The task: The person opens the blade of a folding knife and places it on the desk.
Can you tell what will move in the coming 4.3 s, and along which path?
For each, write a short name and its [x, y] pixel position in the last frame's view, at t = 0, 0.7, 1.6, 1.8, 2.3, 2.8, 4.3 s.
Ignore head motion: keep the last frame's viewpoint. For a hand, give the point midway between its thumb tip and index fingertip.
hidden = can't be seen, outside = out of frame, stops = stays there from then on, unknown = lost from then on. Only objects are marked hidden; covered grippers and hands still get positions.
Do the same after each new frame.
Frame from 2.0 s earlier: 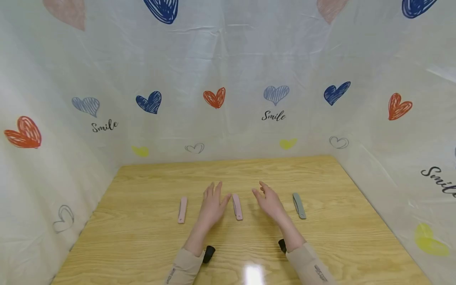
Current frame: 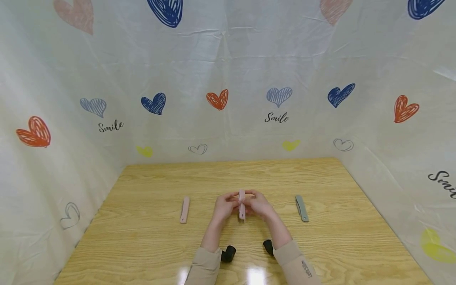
left hand: [238, 200] [238, 198] [237, 198] [238, 197] [237, 196] [234, 195] [225, 193]
right hand: [241, 197] [240, 194] [243, 193] [243, 193] [245, 191] [247, 191] [257, 189]

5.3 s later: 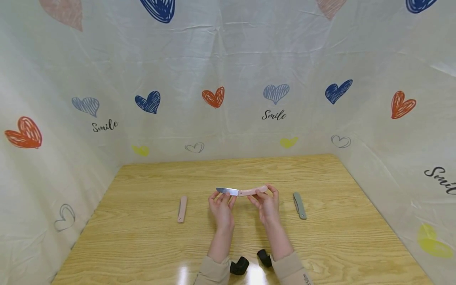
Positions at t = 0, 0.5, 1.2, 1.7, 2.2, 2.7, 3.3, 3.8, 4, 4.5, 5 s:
left hand: [222, 194] [222, 195] [219, 195] [218, 195] [216, 189] [220, 191] [221, 194] [221, 195] [221, 195] [218, 196] [192, 199]
right hand: [260, 189] [260, 191] [261, 191] [258, 191] [260, 186] [260, 187] [257, 190] [258, 190] [258, 190] [244, 194] [206, 206]

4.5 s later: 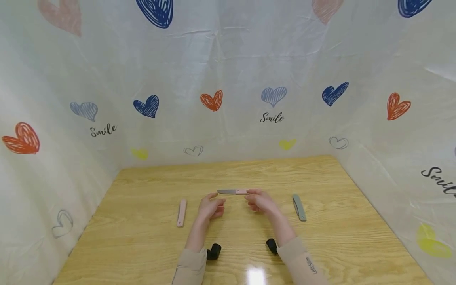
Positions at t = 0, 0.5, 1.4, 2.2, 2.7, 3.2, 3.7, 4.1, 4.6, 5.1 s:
pink folding knife: [182, 213] [182, 213] [183, 213] [194, 211] [221, 206] [237, 210] [240, 211] stops
left hand: [218, 199] [191, 202] [174, 212] [188, 208] [215, 202] [232, 202] stops
right hand: [243, 196] [206, 209] [185, 209] [191, 204] [218, 198] [234, 201] [237, 200] [237, 199] stops

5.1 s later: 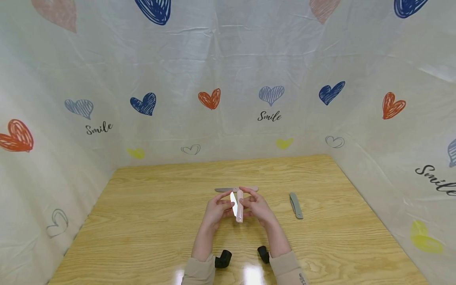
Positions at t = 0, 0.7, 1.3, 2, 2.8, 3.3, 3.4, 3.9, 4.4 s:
pink folding knife: [239, 207] [241, 206] [242, 207] [243, 204] [240, 200] [239, 196] stops
left hand: [231, 199] [230, 198] [227, 198] [220, 196] [215, 195] stops
right hand: [237, 196] [241, 195] [243, 195] [250, 194] [254, 193] stops

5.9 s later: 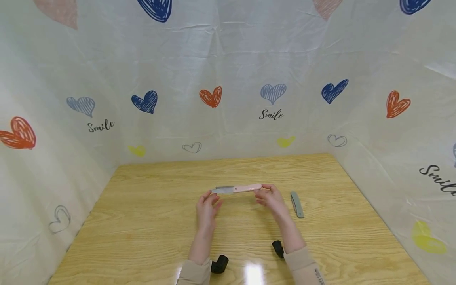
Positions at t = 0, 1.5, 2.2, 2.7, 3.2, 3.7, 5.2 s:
pink folding knife: [237, 189] [240, 201] stops
left hand: [210, 194] [214, 204] [214, 205] [214, 206] [214, 204] [221, 199] [289, 199]
right hand: [256, 190] [258, 203] [258, 205] [259, 204] [261, 202] [264, 198] [304, 197]

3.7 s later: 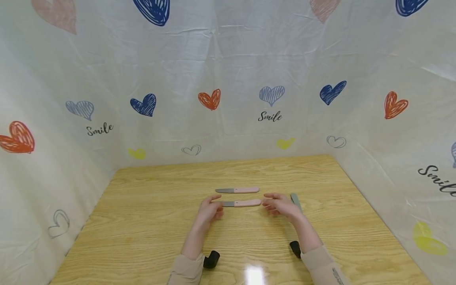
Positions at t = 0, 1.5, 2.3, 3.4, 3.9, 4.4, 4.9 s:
green folding knife: [296, 203] [296, 203] [299, 207] [291, 200] [276, 199] [256, 206] [246, 213]
left hand: [220, 201] [288, 200] [293, 203] [286, 195] [271, 193] [252, 200] [241, 206]
right hand: [263, 200] [304, 198] [303, 202] [293, 193] [275, 189] [255, 196] [243, 201]

